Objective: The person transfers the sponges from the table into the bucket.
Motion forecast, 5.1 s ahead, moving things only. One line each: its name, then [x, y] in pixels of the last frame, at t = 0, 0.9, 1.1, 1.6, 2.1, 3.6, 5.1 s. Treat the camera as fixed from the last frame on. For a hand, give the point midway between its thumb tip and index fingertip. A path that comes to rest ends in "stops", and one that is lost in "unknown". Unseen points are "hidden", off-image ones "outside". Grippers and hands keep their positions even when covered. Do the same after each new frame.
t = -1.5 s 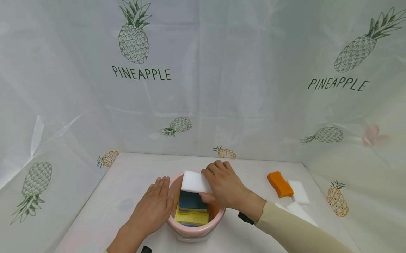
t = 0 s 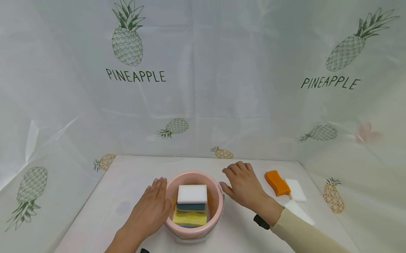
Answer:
white sponge: [279, 214] [279, 214] [279, 214] [279, 214] [283, 217] [224, 173] [191, 188]
right hand: [224, 180] [286, 200] [290, 210] [293, 226] [293, 227] [234, 176] [198, 190]

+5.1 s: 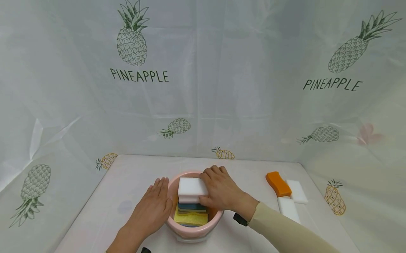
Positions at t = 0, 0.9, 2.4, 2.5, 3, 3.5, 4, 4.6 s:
orange sponge: [278, 184] [278, 184] [278, 184] [278, 184] [278, 182] [277, 182] [273, 179] [240, 166]
right hand: [200, 190] [198, 192] [271, 181] [277, 183] [287, 194] [287, 194] [282, 191] [251, 176]

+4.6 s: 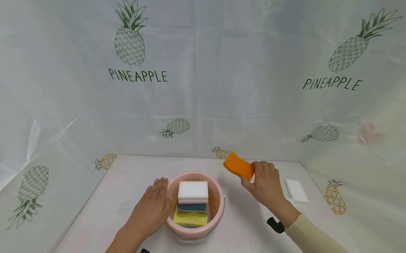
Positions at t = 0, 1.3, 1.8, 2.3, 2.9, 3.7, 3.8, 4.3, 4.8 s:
orange sponge: [240, 167] [192, 205] [191, 206] [190, 207] [191, 221] stops
right hand: [251, 176] [202, 208] [200, 209] [199, 210] [200, 210] [240, 191] [247, 192] [276, 204] [294, 221]

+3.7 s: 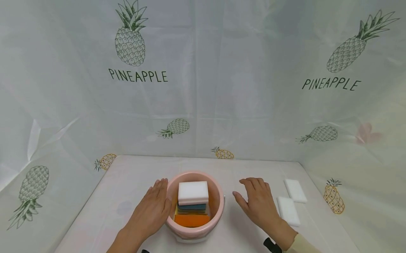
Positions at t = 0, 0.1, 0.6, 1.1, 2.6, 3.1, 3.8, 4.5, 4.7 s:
white sponge: [289, 211] [289, 211] [287, 209] [286, 207] [264, 190] [249, 182] [233, 175] [210, 180] [205, 183]
right hand: [239, 191] [247, 192] [276, 203] [293, 220] [273, 199] [258, 187] [242, 180] [217, 184] [212, 188]

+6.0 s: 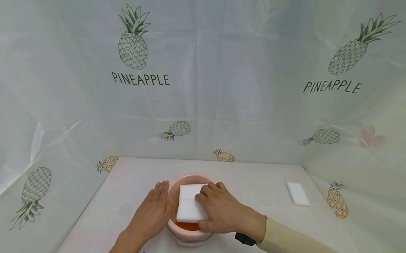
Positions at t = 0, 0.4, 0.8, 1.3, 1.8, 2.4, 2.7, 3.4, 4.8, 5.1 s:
right hand: [199, 214] [198, 216] [198, 217] [202, 207] [225, 178] [262, 176] [280, 182] [306, 202] [305, 204] [303, 201]

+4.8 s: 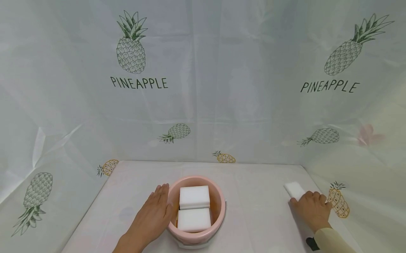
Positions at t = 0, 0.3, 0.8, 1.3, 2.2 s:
white sponge: [296, 192] [292, 189] [284, 182] [270, 176] [237, 171]
right hand: [306, 204] [304, 201] [295, 193] [280, 185] [247, 176]

